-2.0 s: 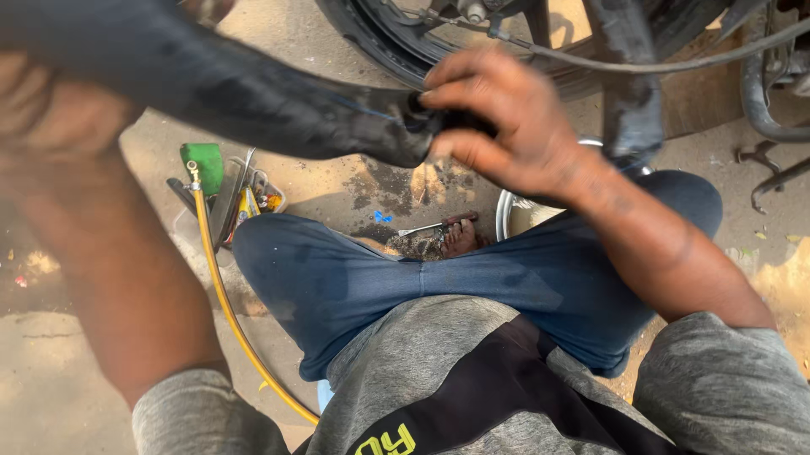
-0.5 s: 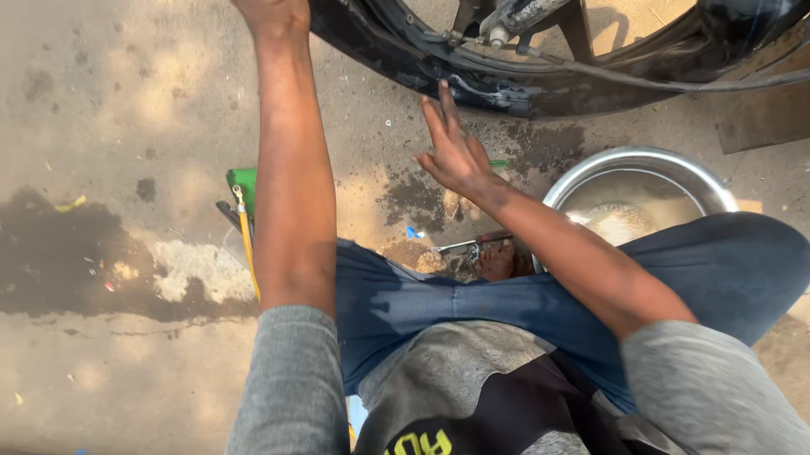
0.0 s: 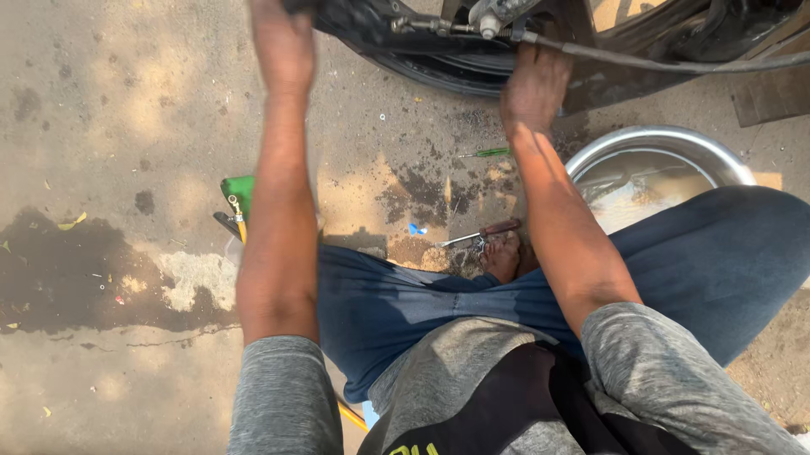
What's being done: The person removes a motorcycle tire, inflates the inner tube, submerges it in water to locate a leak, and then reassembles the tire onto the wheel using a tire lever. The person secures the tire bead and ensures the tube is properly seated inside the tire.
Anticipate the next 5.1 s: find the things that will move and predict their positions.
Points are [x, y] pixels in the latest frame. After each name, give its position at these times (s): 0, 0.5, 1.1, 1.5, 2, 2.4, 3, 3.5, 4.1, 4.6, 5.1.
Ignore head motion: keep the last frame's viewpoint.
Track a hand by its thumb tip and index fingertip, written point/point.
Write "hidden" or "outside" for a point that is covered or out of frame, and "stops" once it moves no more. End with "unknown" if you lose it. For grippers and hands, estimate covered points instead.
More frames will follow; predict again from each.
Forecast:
black rubber inner tube: [607, 78] [605, 76] [603, 83] [574, 88] [564, 93] [576, 93] [560, 98] [552, 94] [555, 101] [554, 92] outside
black motorcycle wheel with tire: [519, 25] [519, 25] outside [510, 11] [514, 31] [504, 20] [503, 23] [513, 21] [513, 23] [518, 13] outside
left hand: outside outside outside [324, 20]/outside [369, 53]/[387, 12] [378, 49]/[370, 29] [399, 27]/[376, 63] [406, 58]/[391, 53] [408, 74]/[388, 66] [415, 56]/[397, 53] [417, 55]/[402, 52]
right hand: [518, 60]/[524, 36] [419, 98]/[433, 47] [412, 95]/[428, 45] [415, 110]/[427, 60] [433, 117]/[434, 81] [442, 123]/[446, 82] [437, 122]/[448, 81] [418, 45]/[404, 42] [418, 68]/[412, 75] [443, 44]/[429, 47] [476, 36]/[425, 47]

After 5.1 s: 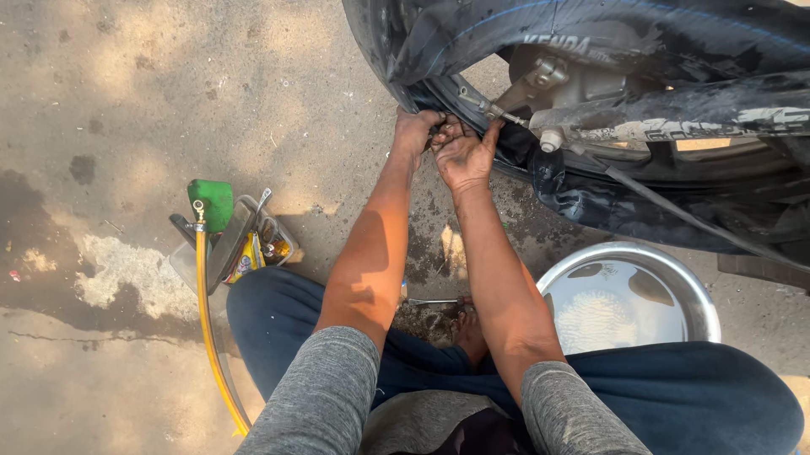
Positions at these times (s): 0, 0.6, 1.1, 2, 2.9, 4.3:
black rubber inner tube: [570, 32] [582, 38] [584, 34] [416, 22] [407, 4] [413, 8]
black motorcycle wheel with tire: [570, 95] [580, 97] [580, 97] [463, 58] [460, 61] [470, 58]
left hand: [442, 111]/[427, 100] [440, 107]/[411, 113] [442, 115]/[429, 92] [435, 121]/[441, 119] stops
right hand: [506, 112]/[452, 105] [528, 128]/[468, 105] [508, 102]/[472, 93] [464, 105]/[449, 106] [451, 98]/[442, 102] [457, 104]/[450, 103]

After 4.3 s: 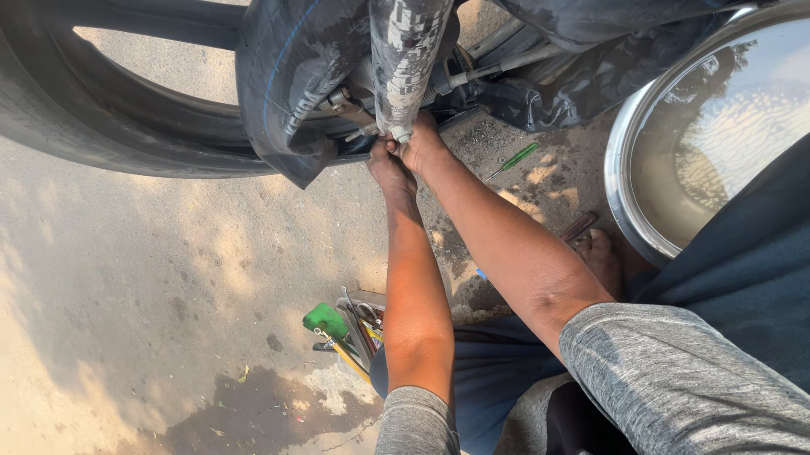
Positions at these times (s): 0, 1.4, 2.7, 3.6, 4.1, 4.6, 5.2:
black rubber inner tube: [291, 82] [298, 79] outside stops
black motorcycle wheel with tire: [335, 82] [340, 73] [389, 162] [358, 114] stops
left hand: [382, 126]/[387, 123] [385, 130]/[395, 125] [388, 133]/[374, 141] [377, 275]/[372, 266] stops
right hand: [387, 98]/[381, 105] [391, 91]/[382, 97] [459, 148]/[456, 148] [430, 123]/[428, 116] [373, 69]/[361, 78] [371, 75]/[371, 54] [406, 76]/[394, 53]

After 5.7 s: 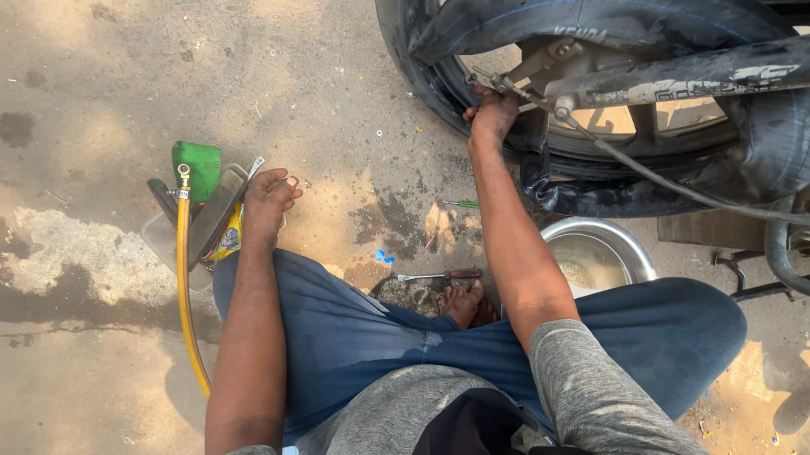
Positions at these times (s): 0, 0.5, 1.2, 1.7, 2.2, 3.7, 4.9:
black rubber inner tube: [595, 23] [595, 23] [595, 23] [595, 23] [595, 23] [635, 174] [616, 185]
black motorcycle wheel with tire: [582, 73] [582, 73] [582, 73] [582, 73] [582, 73] [582, 73] [587, 52]
left hand: [293, 180]/[284, 172] [291, 180]/[284, 171] [288, 180]/[282, 170] [286, 179]/[279, 171] [285, 179]/[279, 170] outside [446, 114]/[411, 100]
right hand: [481, 87]/[487, 71] [481, 86]/[495, 71] [456, 96]/[481, 74] [453, 99]/[480, 80] [469, 97]/[483, 79] [424, 160]/[423, 155] [458, 148]/[479, 126]

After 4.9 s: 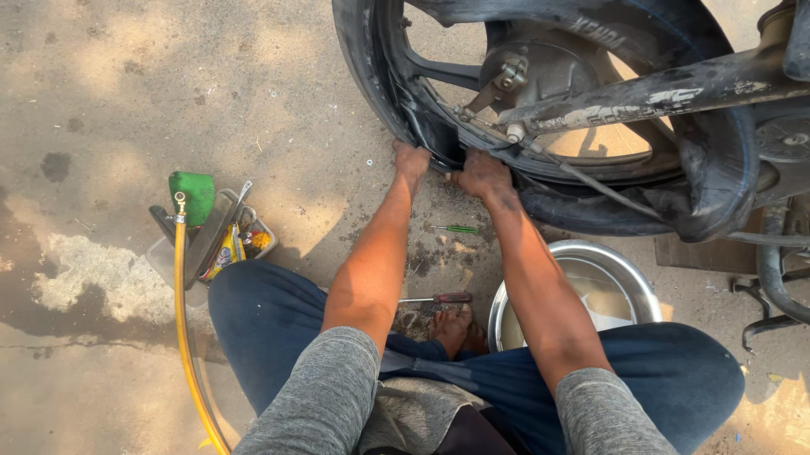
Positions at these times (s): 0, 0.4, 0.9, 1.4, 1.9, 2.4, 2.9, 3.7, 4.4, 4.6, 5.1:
black rubber inner tube: [595, 209] [595, 212] [590, 217] [589, 213] [650, 202] [592, 193] [596, 203] [586, 191] [580, 197] [583, 194] [572, 179]
black motorcycle wheel with tire: [544, 82] [535, 89] [535, 93] [533, 98] [525, 100] [517, 109] [508, 122] [506, 110] [513, 94] [512, 94] [522, 84]
left hand: [432, 144]/[402, 131] [434, 140]/[406, 131] [432, 132]/[408, 134] [436, 144]/[412, 137] [397, 97]/[363, 70] [422, 117]/[357, 99] [406, 131]/[364, 121] [411, 129]/[370, 116] [377, 59]/[327, 18] [354, 21]/outside outside
right hand: [445, 175]/[466, 154] [424, 142]/[430, 134] [394, 120]/[417, 123] [429, 142]/[441, 147] [393, 146]/[418, 115] [464, 156]/[462, 143] [432, 186]/[458, 171] [413, 180]/[444, 155] [392, 157]/[407, 139] [353, 119]/[377, 93] [423, 128]/[429, 133]

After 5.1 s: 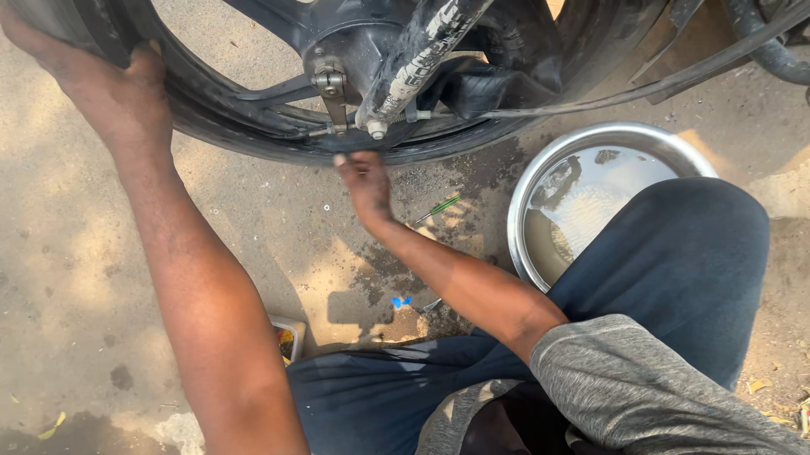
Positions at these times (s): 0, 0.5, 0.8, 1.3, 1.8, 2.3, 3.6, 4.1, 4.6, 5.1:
black rubber inner tube: [500, 86] [500, 86] [491, 116] [511, 102] outside [506, 2] [448, 110] [387, 123] [371, 128] [357, 134]
black motorcycle wheel with tire: [373, 51] [388, 60] [399, 42] outside outside outside [367, 36] [407, 86] [402, 48] [401, 46]
left hand: [151, 68]/[17, 11] [215, 85]/[132, 86] [367, 176]/[335, 172] [372, 125]/[336, 142] [349, 148]/[299, 142] [344, 140]/[336, 130] [162, 60]/[16, 18] [385, 187]/[376, 167] [389, 168]/[378, 150] [376, 165]/[369, 145]
right hand: [331, 151]/[344, 148] [382, 186]/[388, 204] [410, 144]/[419, 117] [381, 138]/[374, 90] [383, 162]/[380, 123] [362, 166]/[356, 125] [255, 180]/[252, 128] [444, 119]/[452, 117] [402, 146]/[387, 119] [394, 152]/[399, 148]

